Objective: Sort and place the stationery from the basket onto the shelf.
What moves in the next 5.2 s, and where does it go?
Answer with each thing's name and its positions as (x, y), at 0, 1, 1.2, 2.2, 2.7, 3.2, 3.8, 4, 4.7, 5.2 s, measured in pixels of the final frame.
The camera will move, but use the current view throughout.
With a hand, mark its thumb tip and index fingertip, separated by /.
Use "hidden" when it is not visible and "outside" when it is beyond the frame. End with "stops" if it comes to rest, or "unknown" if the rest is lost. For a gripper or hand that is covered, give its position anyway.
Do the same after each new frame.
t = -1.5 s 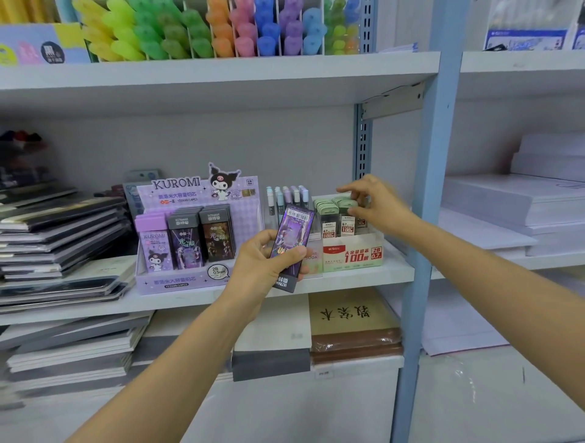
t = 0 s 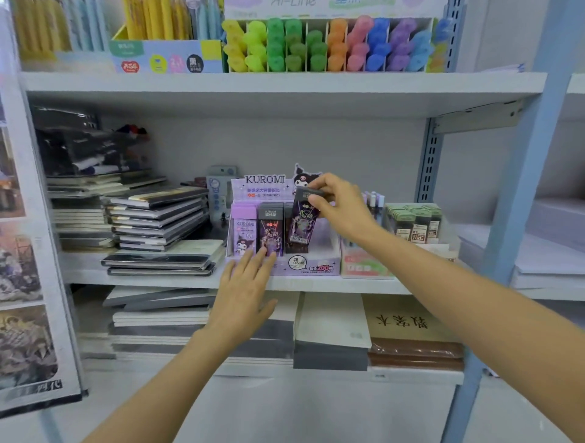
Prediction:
black holographic lead case: hidden hidden outside outside outside outside outside (288, 422) (329, 275) (334, 259)
green-capped lead case: hidden hidden hidden outside outside outside (269, 410) (278, 358) (315, 219) (320, 212)
grey mechanical pencil: hidden hidden hidden hidden outside outside (318, 420) (328, 361) (383, 204) (372, 218)
left hand: (279, 293)/(274, 247) (279, 343)/(286, 313) (279, 435)/(286, 415) outside outside outside outside/(286, 440) (308, 392)/(298, 385) (333, 247)/(332, 248) (337, 238)/(337, 238)
right hand: (311, 198)/(307, 191) (290, 295)/(285, 296) (297, 405)/(293, 412) outside outside outside (330, 407)/(325, 397) (338, 344)/(330, 339) (394, 181)/(388, 179) (373, 200)/(370, 189)

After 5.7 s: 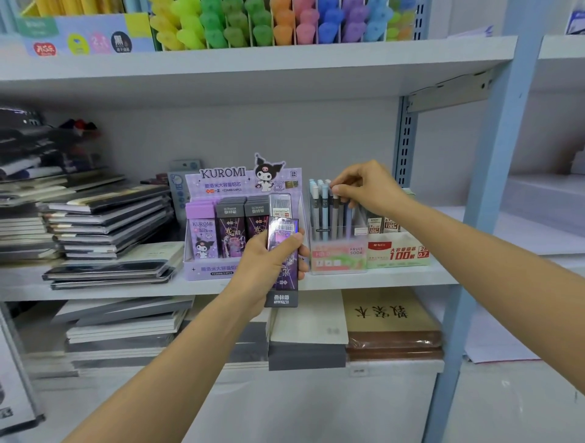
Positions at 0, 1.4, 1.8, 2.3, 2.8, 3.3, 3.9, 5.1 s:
black holographic lead case: (283, 262) (259, 254) (320, 251) (331, 260) (337, 264) (289, 237) (292, 202) (286, 220)
green-capped lead case: (281, 206) (305, 248) (420, 183) (396, 208) hidden hidden hidden hidden
left hand: (299, 235)/(302, 234) (282, 221)/(280, 226) (331, 230)/(335, 230) (346, 242)/(342, 235) (352, 252)/(344, 244) (268, 242)/(261, 232) (254, 295)/(253, 250) (247, 294)/(253, 254)
right hand: (333, 189)/(331, 187) (306, 229)/(297, 216) (430, 163)/(425, 159) (398, 197)/(397, 187) (351, 200)/(339, 191) (316, 229)/(319, 227) (299, 183)/(303, 161) (290, 193)/(286, 192)

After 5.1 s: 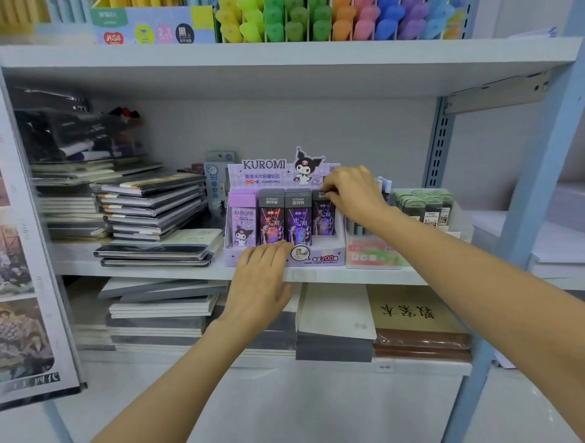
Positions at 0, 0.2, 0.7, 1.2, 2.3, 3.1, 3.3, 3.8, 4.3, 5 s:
purple mechanical pencil: hidden hidden outside outside outside outside (291, 432) (268, 374) (335, 281) (371, 206)
blue mechanical pencil: hidden hidden hidden hidden hidden outside outside (273, 412) (324, 321) (369, 216)
green-capped lead case: hidden hidden outside outside outside outside (315, 439) (324, 375) (396, 322) (444, 202)
green-capped lead case: hidden hidden hidden hidden hidden outside outside (286, 367) (351, 284) (388, 227)
left hand: (285, 282)/(291, 244) (287, 286)/(291, 243) outside outside outside outside outside (301, 379)/(296, 382) (356, 295)/(351, 301) (388, 238)/(378, 231)
right hand: (328, 188)/(323, 186) (319, 191)/(315, 188) outside outside outside (310, 439)/(305, 425) (313, 425)/(307, 402) (335, 366)/(339, 355) (390, 306)/(383, 285) (450, 195)/(456, 183)

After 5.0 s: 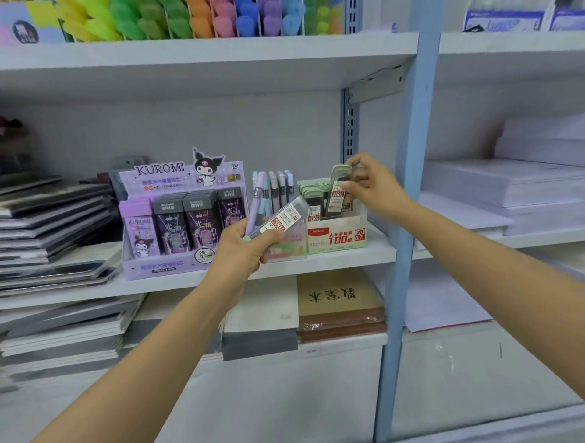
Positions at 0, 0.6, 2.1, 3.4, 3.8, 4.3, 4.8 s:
purple mechanical pencil: (255, 203) (276, 199) (283, 203) (251, 202) (233, 197) (242, 200) (241, 201)
blue mechanical pencil: (261, 212) (281, 203) (275, 237) (264, 214) (295, 172) (286, 196) (282, 198)
green-capped lead case: (339, 190) hidden (329, 203) hidden hidden hidden hidden
green-capped lead case: (281, 220) (301, 223) (352, 184) hidden hidden hidden hidden
left hand: (280, 231)/(274, 225) (305, 232)/(290, 222) (283, 223)/(291, 220) (246, 225)/(262, 226) (227, 217)/(237, 221) (236, 222)/(246, 221) (237, 222)/(246, 221)
right hand: (342, 183)/(346, 171) (314, 201)/(305, 193) (360, 160)/(356, 160) (280, 176)/(276, 167) (307, 142)/(307, 133) (287, 171)/(284, 163) (280, 176)/(279, 165)

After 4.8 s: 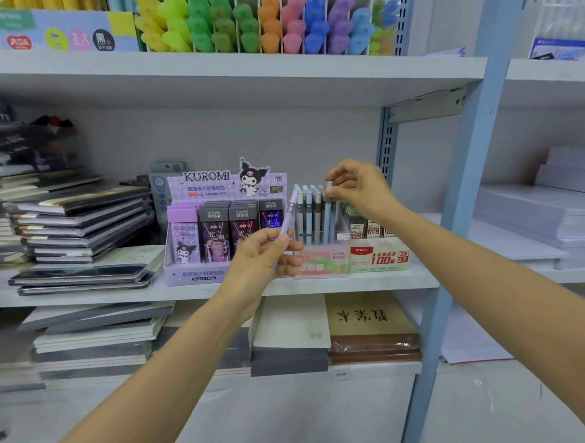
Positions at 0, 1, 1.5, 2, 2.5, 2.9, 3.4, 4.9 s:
purple mechanical pencil: (289, 215) (347, 194) (339, 207) (339, 208) (334, 216) (333, 225) hidden hidden
left hand: (286, 236)/(294, 235) (314, 267)/(312, 222) (312, 270)/(310, 223) (311, 271)/(309, 223) (312, 272)/(311, 223) (271, 378)/(280, 359) outside outside
right hand: (326, 191)/(326, 180) (357, 170)/(350, 159) (340, 184)/(333, 177) (341, 184)/(335, 179) (335, 197)/(333, 192) (281, 357)/(281, 364) outside outside

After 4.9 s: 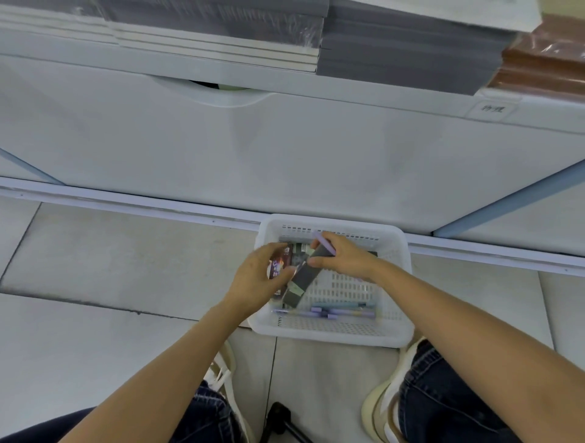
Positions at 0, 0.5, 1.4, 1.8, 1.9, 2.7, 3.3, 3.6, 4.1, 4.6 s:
black and red holographic lead case: (279, 268) (293, 271) (301, 235) (332, 142) (343, 92) hidden hidden hidden hidden hidden
green-capped lead case: (305, 272) (272, 248) (254, 208) (212, 127) (171, 43) hidden hidden hidden hidden hidden
purple mechanical pencil: (325, 244) (292, 250) (267, 207) (253, 123) (240, 75) hidden hidden hidden hidden hidden
green-capped lead case: hidden (265, 269) (246, 224) (217, 167) (190, 134) hidden hidden hidden hidden hidden
left hand: (292, 267)/(287, 245) (284, 255)/(291, 267) (268, 215)/(268, 225) (255, 138)/(261, 164) (243, 95)/(248, 119) unknown
right hand: (305, 259)/(308, 249) (289, 229)/(277, 241) (306, 236)/(297, 230) (330, 120)/(322, 105) (332, 84)/(331, 40) unknown

